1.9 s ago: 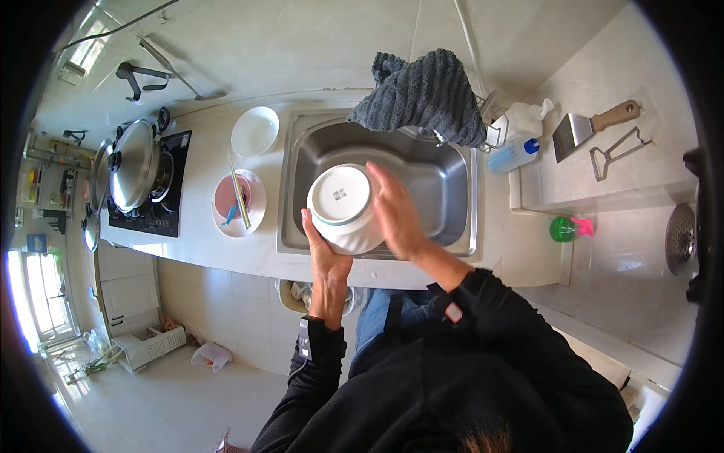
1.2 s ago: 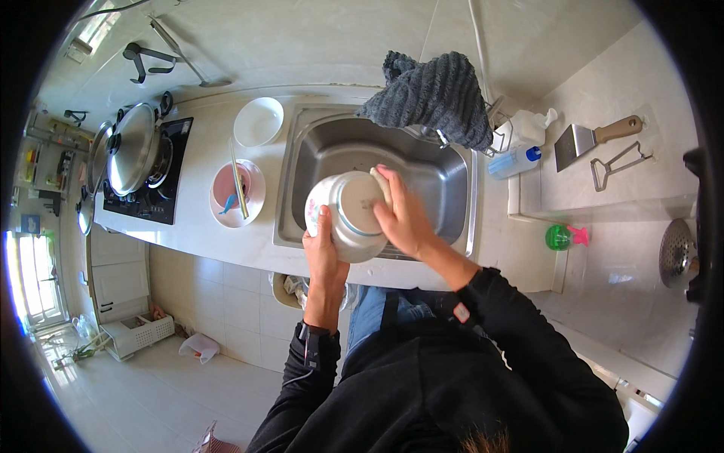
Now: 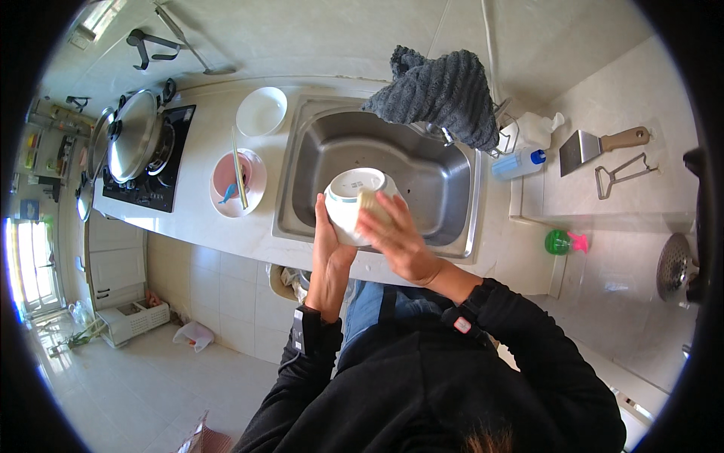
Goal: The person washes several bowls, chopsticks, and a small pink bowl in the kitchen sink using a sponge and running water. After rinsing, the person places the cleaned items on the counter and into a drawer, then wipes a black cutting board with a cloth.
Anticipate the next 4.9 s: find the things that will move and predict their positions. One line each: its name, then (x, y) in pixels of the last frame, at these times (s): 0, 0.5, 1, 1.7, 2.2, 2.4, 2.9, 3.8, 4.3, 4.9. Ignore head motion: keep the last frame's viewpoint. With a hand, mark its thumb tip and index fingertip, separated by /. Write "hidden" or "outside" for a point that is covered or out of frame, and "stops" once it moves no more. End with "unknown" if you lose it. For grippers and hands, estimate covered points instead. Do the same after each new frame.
white bowl with floral pattern: (359, 205) (365, 170) (374, 153) (383, 168) (356, 158) (369, 167) (374, 173) (396, 171) (388, 167) (364, 140)
pale yellow sponge: (373, 206) (443, 169) (435, 172) hidden hidden hidden hidden hidden hidden hidden
left hand: (320, 195)/(345, 185) (354, 158)/(359, 156) (376, 159)/(376, 151) (388, 176)/(391, 171) (369, 177)/(372, 173) (367, 181)/(369, 179) (364, 177)/(365, 176) (388, 145)/(386, 140) (365, 135)/(377, 137) (368, 156)/(335, 144)
right hand: (385, 235)/(367, 219) (449, 170)/(443, 145) (441, 171)/(440, 154) (384, 145)/(386, 142) (359, 149)/(360, 130) (367, 147)/(362, 139) (392, 155)/(390, 159) (395, 170)/(389, 165) (410, 162)/(403, 155) (395, 141)/(389, 135)

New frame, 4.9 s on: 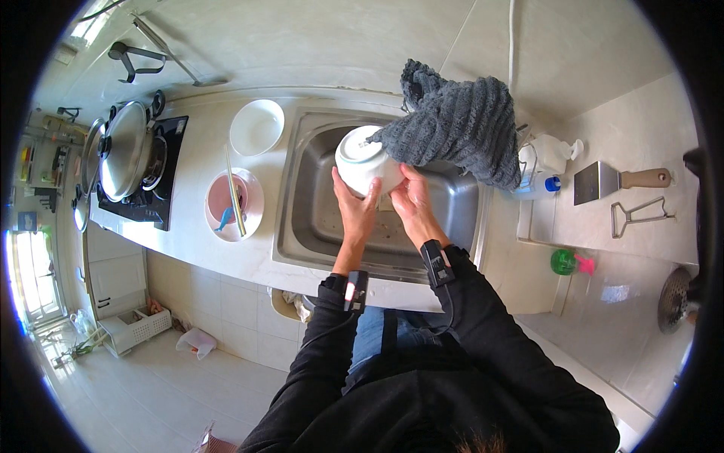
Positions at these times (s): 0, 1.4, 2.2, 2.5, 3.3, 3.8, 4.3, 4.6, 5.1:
white bowl with floral pattern: (369, 161) (394, 191) (393, 184) (398, 190) (401, 196) (386, 188) (384, 158) (401, 179) (396, 165)
left hand: (374, 180)/(337, 165) (388, 198)/(393, 195) (379, 152)/(378, 142) (401, 172)/(397, 172) (400, 162)/(396, 160) (352, 154)/(375, 151) (404, 176)/(350, 158) (394, 185)/(381, 142) (397, 164)/(370, 149)
right hand: (402, 161)/(396, 154) (376, 157)/(375, 156) (396, 179)/(398, 178) (402, 196)/(395, 189) (407, 197)/(399, 188) (416, 182)/(408, 171) (417, 159)/(414, 153) (438, 176)/(426, 164) (402, 177)/(397, 168)

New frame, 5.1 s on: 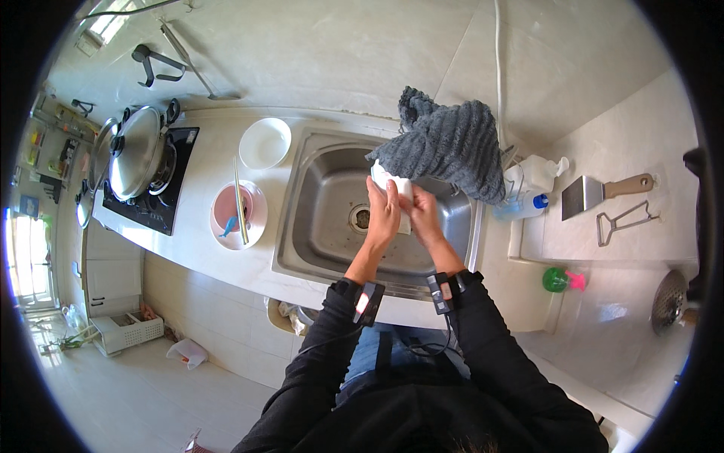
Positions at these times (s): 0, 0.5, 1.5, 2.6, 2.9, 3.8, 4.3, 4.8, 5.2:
white bowl with floral pattern: (393, 183) (388, 192) (364, 199) (391, 212) (388, 205) (386, 211) (373, 181) (372, 186) (370, 192)
left hand: (393, 182)/(369, 168) (362, 189)/(358, 163) (341, 195)/(338, 177) (369, 220)/(374, 213) (369, 199)/(365, 182) (375, 174)/(382, 178) (365, 191)/(343, 182) (352, 197)/(352, 185) (350, 193)/(355, 186)
right hand: (398, 195)/(393, 187) (377, 221)/(372, 200) (448, 208)/(442, 193) (396, 244)/(392, 223) (388, 236)/(381, 222) (396, 230)/(395, 229) (387, 191)/(383, 184) (373, 217)/(365, 199) (375, 224)/(367, 208)

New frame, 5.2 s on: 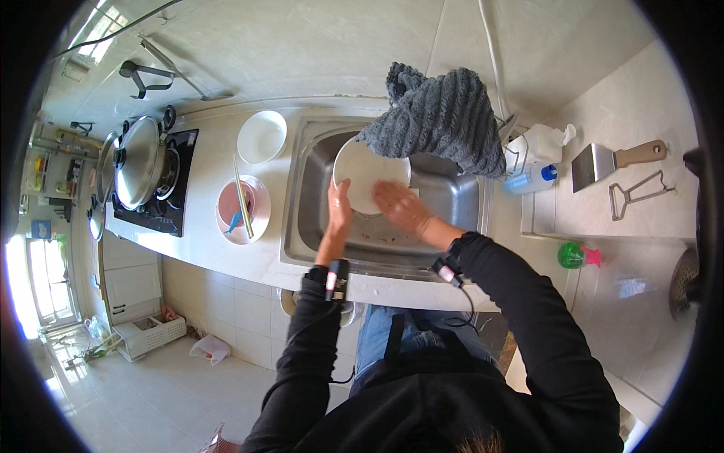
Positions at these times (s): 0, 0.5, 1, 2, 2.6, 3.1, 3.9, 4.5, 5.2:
white bowl with floral pattern: (371, 174) (379, 187) (388, 187) (391, 186) (387, 190) (394, 188) (398, 191) (341, 217) (208, 249)
left hand: (349, 177)/(355, 169) (359, 189)/(360, 177) (362, 191)/(363, 177) (355, 191)/(347, 170) (371, 210)/(373, 192) (385, 210)/(380, 194) (382, 206)/(383, 194) (313, 237)/(330, 212) (222, 266)/(213, 260)
right hand: (378, 207)/(369, 191) (378, 222)/(373, 213) (382, 219)/(378, 209) (379, 221)/(373, 211) (409, 193)/(400, 187) (419, 194)/(415, 170) (423, 199)/(421, 189) (386, 207)/(378, 200) (289, 153)/(289, 152)

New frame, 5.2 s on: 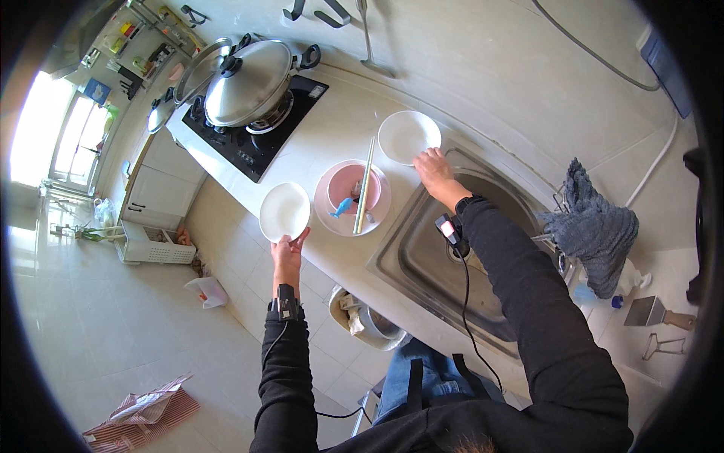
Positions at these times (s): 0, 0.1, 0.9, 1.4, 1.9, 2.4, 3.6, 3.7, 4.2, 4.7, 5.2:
white bowl with floral pattern: (409, 137) (409, 139) (506, 241) (517, 267) (507, 256) (503, 214) (525, 262) (524, 262) (523, 257) (521, 254) (526, 250)
left hand: (288, 236)/(279, 223) (289, 236)/(281, 225) (489, 256)/(495, 244) (513, 240)/(504, 239) (494, 211)/(501, 213) (498, 234)/(470, 207) (514, 235)/(510, 214) (514, 237)/(510, 218) (504, 228)/(500, 214) (504, 231)/(498, 215) (513, 238)/(501, 208)
right hand: (419, 166)/(418, 165) (419, 165)/(419, 166) (496, 251)/(492, 248) (503, 269)/(501, 263) (514, 268)/(509, 259) (510, 233)/(511, 222) (528, 262)/(523, 250) (528, 261)/(523, 250) (531, 262)/(526, 250) (532, 261)/(527, 249) (524, 258)/(521, 248)

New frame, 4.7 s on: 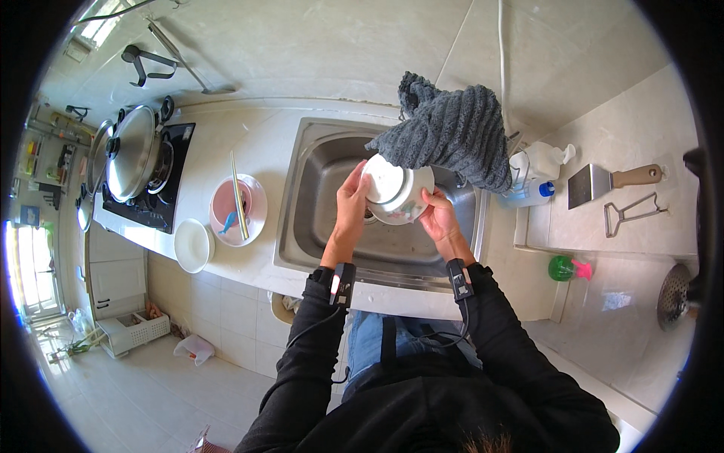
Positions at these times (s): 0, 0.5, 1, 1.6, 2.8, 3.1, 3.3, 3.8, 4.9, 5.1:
white bowl with floral pattern: (398, 189) (395, 184) (388, 197) (376, 181) (392, 192) (397, 195) (385, 192) (381, 198) (372, 203) (387, 207)
left hand: (373, 176)/(368, 163) (381, 179)/(361, 156) (381, 164)/(377, 169) (354, 186)/(351, 171) (367, 194)/(365, 177) (362, 195)/(361, 180) (360, 195)/(357, 179) (364, 203)/(360, 186) (351, 208)/(358, 203) (374, 222)/(375, 212)
right hand: (424, 190)/(415, 181) (407, 192)/(401, 183) (396, 216)/(394, 216) (388, 210)/(384, 200) (381, 228)/(380, 213) (384, 227)/(382, 214) (384, 232)/(381, 222) (384, 229)/(381, 223) (408, 208)/(407, 190) (409, 205)/(400, 202)

